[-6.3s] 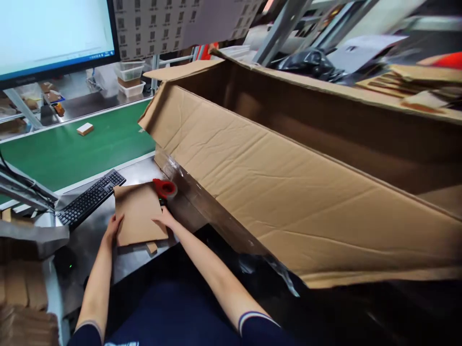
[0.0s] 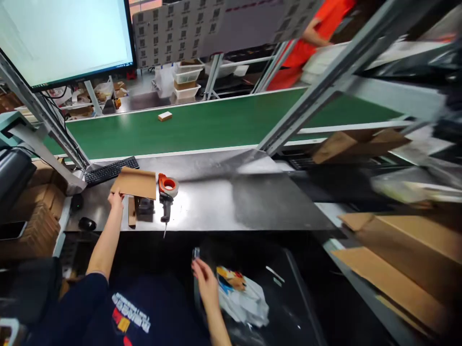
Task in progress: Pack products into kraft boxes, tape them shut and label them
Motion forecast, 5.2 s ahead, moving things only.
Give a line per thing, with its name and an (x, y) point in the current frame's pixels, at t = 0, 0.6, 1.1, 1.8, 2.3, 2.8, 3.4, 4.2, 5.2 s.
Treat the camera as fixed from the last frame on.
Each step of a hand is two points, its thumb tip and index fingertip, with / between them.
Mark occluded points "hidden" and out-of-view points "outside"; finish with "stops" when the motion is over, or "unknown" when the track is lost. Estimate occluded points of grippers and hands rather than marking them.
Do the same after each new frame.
flat kraft cardboard sheet: (135, 183) (236, 181) (244, 174) stops
long narrow kraft box: (132, 211) (131, 188) (153, 171) (205, 180) (205, 189) stops
product in silvery anti-static bag: (145, 207) (145, 207) (145, 207) (147, 196) (157, 188) (158, 196) (149, 195) (146, 188) (138, 197)
left hand: (121, 180)/(121, 181) (137, 194)/(128, 187) (148, 183)/(147, 178) (142, 167)/(136, 170) (130, 156)/(126, 162) (128, 159)/(124, 164) (125, 161)/(122, 166) (120, 174)/(120, 175) (130, 179)/(125, 184)
right hand: (194, 261)/(195, 258) (215, 182)/(211, 185) (149, 175)/(154, 171) (187, 177)/(196, 179) (155, 161)/(157, 164) (153, 163)/(155, 164) (155, 167)/(151, 159) (138, 169)/(143, 176) (132, 177)/(138, 185)

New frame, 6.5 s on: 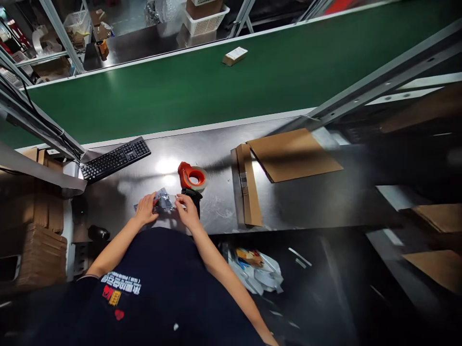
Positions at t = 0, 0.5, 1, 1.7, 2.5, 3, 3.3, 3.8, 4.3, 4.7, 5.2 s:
product in silvery anti-static bag: (160, 201) (127, 190) (122, 197) stops
small white barcode label: hidden (169, 192) (154, 200) (163, 203) (164, 209) (157, 201) (158, 202) (157, 189) (155, 192) (152, 192) (144, 193)
left hand: (155, 213)/(156, 193) (142, 201)/(136, 192) (148, 193)/(154, 189) (154, 192)/(167, 191) (164, 202)/(161, 202) (158, 203)/(157, 199) (161, 199)/(156, 197) (149, 187)/(145, 185) (148, 191)/(150, 186) (153, 202)/(154, 193) (147, 209)/(148, 196)
right hand: (175, 201)/(175, 202) (173, 198)/(177, 196) (168, 211)/(161, 206) (165, 202)/(167, 204) (164, 204)/(164, 203) (159, 201)/(158, 199) (161, 197)/(162, 200) (165, 185)/(165, 187) (165, 190)/(164, 189) (158, 198)/(157, 189) (152, 203)/(149, 193)

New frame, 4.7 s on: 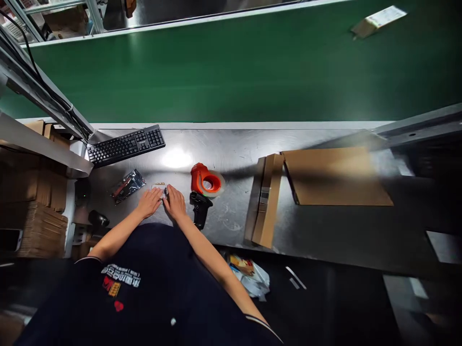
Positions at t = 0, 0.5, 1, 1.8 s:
small white barcode label: (160, 190) (151, 190) (148, 193) (151, 195)
left hand: (158, 201)/(161, 191) (151, 207)/(155, 193) (147, 211)/(149, 198) (137, 216)/(141, 205)
right hand: (165, 198)/(165, 187) (158, 202)/(155, 191) (154, 205)/(155, 193) (147, 208)/(150, 196)

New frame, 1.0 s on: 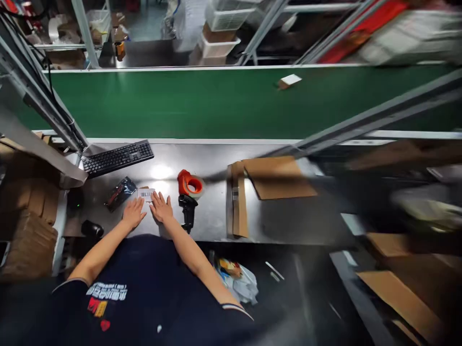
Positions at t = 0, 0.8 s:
left hand: (146, 212)/(146, 199) (137, 217)/(139, 206)

